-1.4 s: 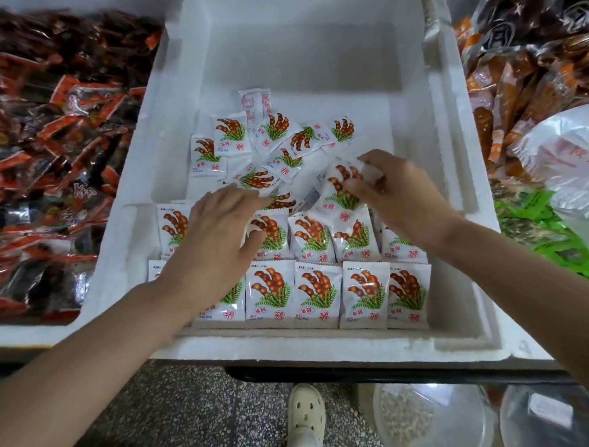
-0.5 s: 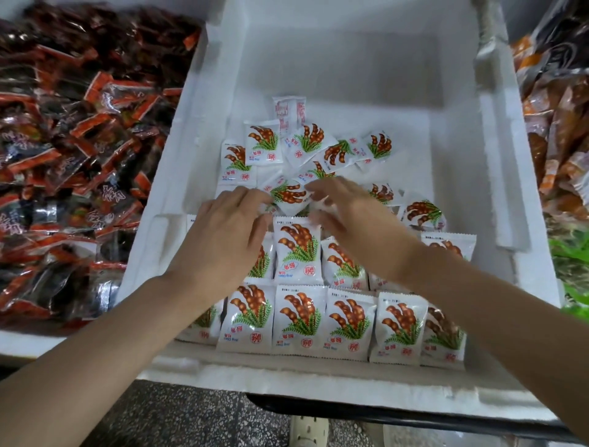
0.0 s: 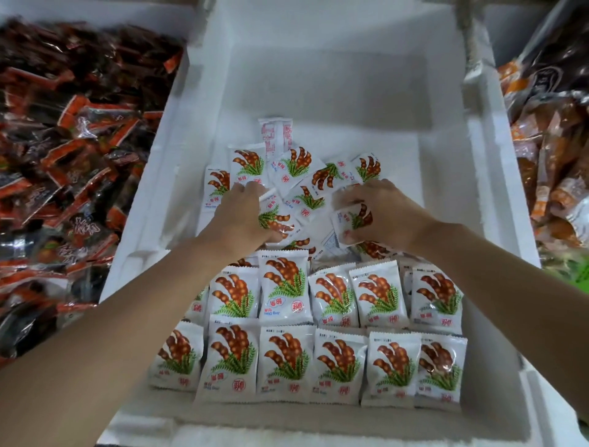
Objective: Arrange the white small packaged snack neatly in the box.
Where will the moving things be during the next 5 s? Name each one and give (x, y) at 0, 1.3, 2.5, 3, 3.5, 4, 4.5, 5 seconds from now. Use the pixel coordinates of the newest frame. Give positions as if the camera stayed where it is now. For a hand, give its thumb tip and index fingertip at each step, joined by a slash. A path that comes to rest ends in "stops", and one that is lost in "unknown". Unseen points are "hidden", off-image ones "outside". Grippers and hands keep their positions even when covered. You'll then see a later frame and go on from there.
white snack packet: (276, 218) (325, 263) (346, 280) (352, 287) (345, 289) (348, 293) (341, 292) (341, 292)
white snack packet: (354, 221) (385, 293) (394, 304) (394, 304) (392, 301) (396, 299) stops
white snack packet: hidden (374, 242) (374, 242) (374, 242) (374, 242) (374, 242) (370, 235) (370, 189)
white snack packet: (415, 241) (415, 241) (415, 241) (415, 241) (415, 241) (415, 241) (405, 240) (428, 197)
left hand: (282, 234)/(265, 187) (341, 271)/(324, 241) (340, 285)/(370, 272) (353, 294)/(362, 255) (354, 299)/(367, 268) (365, 295)/(366, 245) (377, 238)/(365, 200) (369, 177)/(360, 177)
right hand: (342, 238)/(335, 202) (367, 281)/(355, 248) (374, 299)/(360, 249) (377, 294)/(366, 255) (377, 294)/(368, 254) (389, 290)/(380, 263) (407, 238)/(395, 215) (429, 188)/(441, 182)

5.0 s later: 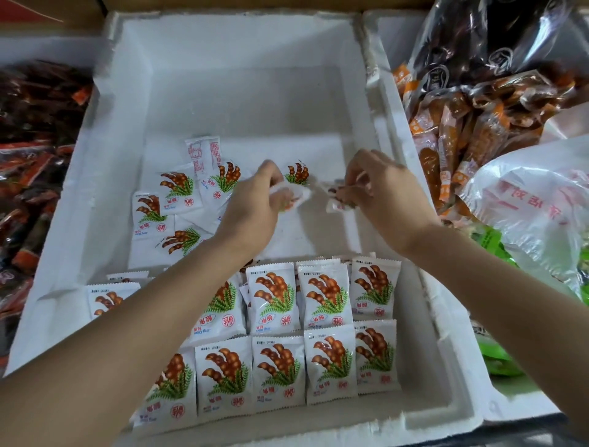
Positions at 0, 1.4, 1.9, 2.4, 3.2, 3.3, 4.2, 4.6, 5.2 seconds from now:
white snack packet: (290, 195) (346, 380) (322, 365) stops
white snack packet: (339, 195) (387, 369) (378, 360) stops
white snack packet: (224, 180) (224, 180) (224, 180) (226, 177) (197, 184) (180, 197) (95, 190) (27, 200) outside
white snack packet: (296, 173) (296, 173) (296, 173) (297, 173) (233, 210) (207, 220) (130, 197) (75, 212) outside
white snack packet: (182, 241) (182, 241) (182, 241) hidden hidden hidden (179, 242) (185, 227) (83, 408)
left hand: (288, 184)/(280, 185) (349, 334)/(352, 314) (267, 260)/(265, 244) (238, 189)/(220, 155) (205, 176)/(211, 174) (216, 207)/(207, 195) (130, 200)/(113, 184) (71, 212)/(50, 184) outside
right hand: (340, 187)/(348, 181) (387, 326)/(364, 317) (310, 232)/(299, 208) (284, 191)/(304, 151) (226, 198)/(237, 198) (200, 206)/(216, 203) (176, 263)/(183, 219) (173, 206)/(196, 209) (84, 384)/(94, 358)

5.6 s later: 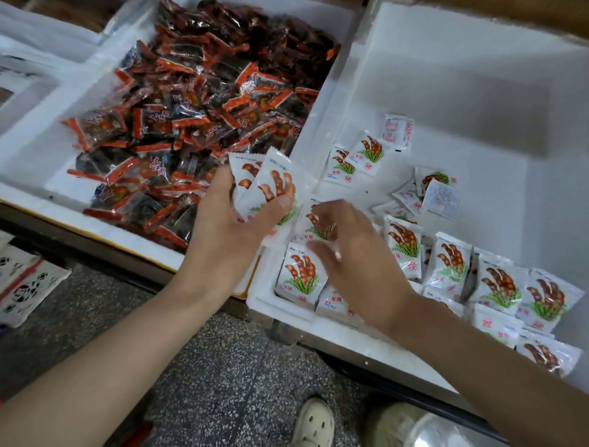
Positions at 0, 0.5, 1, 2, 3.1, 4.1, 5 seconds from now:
white snack packet: (247, 175) (293, 232) (305, 238) (357, 290) (348, 291) stops
white snack packet: (274, 194) (351, 261) (351, 284) (400, 305) (395, 308) stops
white snack packet: (433, 181) (433, 181) (433, 181) (433, 181) (430, 192) (493, 170) (439, 327)
white snack packet: (409, 197) (409, 197) (409, 197) (409, 197) (414, 210) (433, 164) (425, 233)
small pale blue printed sachet: (442, 199) (442, 199) (442, 199) (442, 199) (458, 209) (471, 226) (471, 226)
left hand: (292, 203)/(280, 174) (310, 236)/(311, 216) (316, 236)/(323, 216) (339, 311)/(365, 266) (430, 199)/(415, 171) (442, 162)/(428, 159) (437, 231)/(426, 221)
right hand: (309, 238)/(309, 206) (361, 242)/(368, 253) (360, 263)/(356, 260) (406, 288)/(397, 269) (454, 209)/(444, 188) (487, 171)/(520, 144) (445, 303)/(441, 288)

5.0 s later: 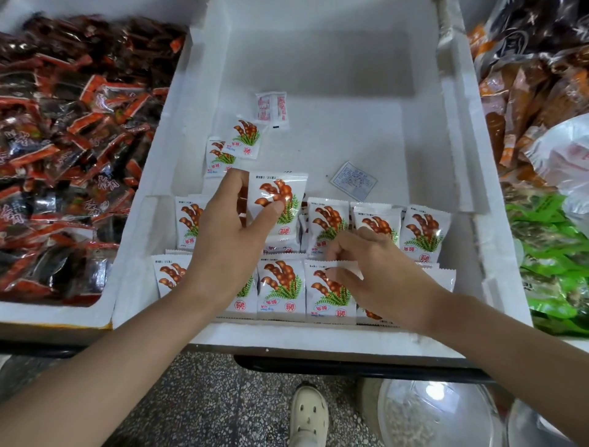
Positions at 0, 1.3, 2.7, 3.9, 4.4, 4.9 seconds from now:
white snack packet: (245, 136) (245, 136) (286, 114) (236, 139) (138, 135) (101, 193)
white snack packet: (221, 157) (221, 157) (242, 142) (214, 131) (105, 127) (69, 184)
white snack packet: hidden hidden (281, 187) (301, 186) (224, 179) (200, 230)
left hand: (281, 200)/(272, 193) (189, 313)/(201, 262) (245, 142)/(233, 137) (242, 145)/(230, 123) (153, 147)/(130, 120) (123, 198)/(103, 171)
right hand: (323, 267)/(318, 253) (179, 215)/(186, 208) (285, 117)/(298, 108) (291, 173)/(288, 176) (215, 144)/(216, 150) (179, 194)/(182, 196)

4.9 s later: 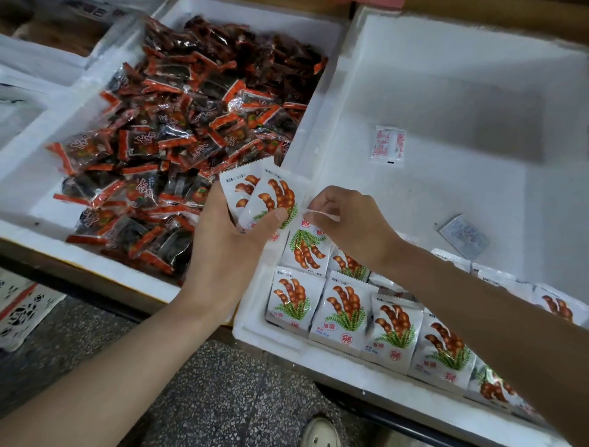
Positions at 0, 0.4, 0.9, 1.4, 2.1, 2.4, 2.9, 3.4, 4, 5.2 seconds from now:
white snack packet: (276, 205) (318, 228) (359, 248) (357, 257) stops
white snack packet: (244, 187) (280, 219) (301, 220) (340, 228) (497, 233) (471, 271) (453, 279) (461, 278) stops
white snack packet: (387, 145) (387, 145) (387, 145) (387, 145) (387, 145) (387, 145) (387, 145) (387, 145) (388, 145) outside
left hand: (283, 210)/(268, 180) (319, 235)/(306, 200) (314, 213)/(313, 189) (348, 240)/(353, 216) (444, 280)/(450, 250) (435, 335)/(432, 313) (420, 278)/(428, 228) (425, 244)/(427, 215) (379, 192)/(369, 200) (506, 335)/(540, 286)
right hand: (306, 211)/(309, 214) (313, 216)/(320, 211) (353, 230)/(365, 224) (371, 209)/(364, 196) (496, 224)/(496, 228) (457, 254)/(473, 257) (448, 264)/(437, 242) (446, 258)/(432, 234) (377, 163)/(382, 133) (588, 272)/(587, 273)

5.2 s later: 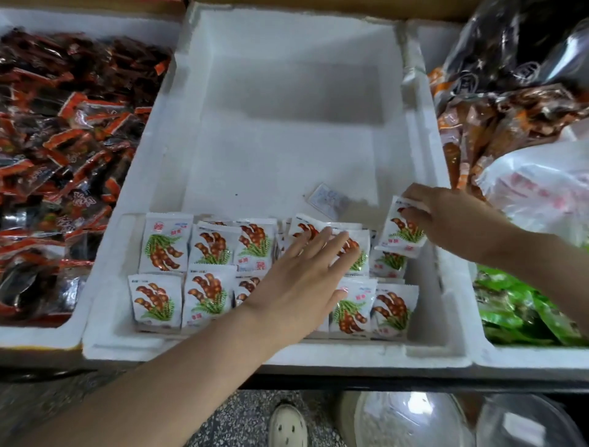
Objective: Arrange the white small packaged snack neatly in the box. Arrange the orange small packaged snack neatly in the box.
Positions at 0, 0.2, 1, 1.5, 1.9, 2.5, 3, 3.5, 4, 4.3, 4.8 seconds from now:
white snack packet: (405, 227) (396, 247) (387, 255) (371, 256) (355, 257) hidden hidden hidden hidden hidden hidden
pile of orange-edged snack packets: (64, 175) (64, 175) (64, 175) (64, 175) (64, 175) (42, 167) (57, 149) (56, 112) outside outside (15, 131)
left hand: (345, 276)/(361, 227) (344, 279)/(356, 241) (339, 286)/(339, 262) (281, 321)/(300, 274) (74, 384)/(90, 320) outside (12, 236)/(3, 150) (51, 171)/(35, 101) outside outside outside/(11, 167)
right hand: (400, 207)/(403, 207) (391, 223)/(385, 215) (376, 231)/(369, 220) (347, 232)/(334, 208) (184, 310)/(157, 273) outside (49, 216)/(35, 156) (64, 140)/(52, 92) (13, 281)/(40, 217) (49, 272)/(79, 213) (37, 226)/(46, 176)

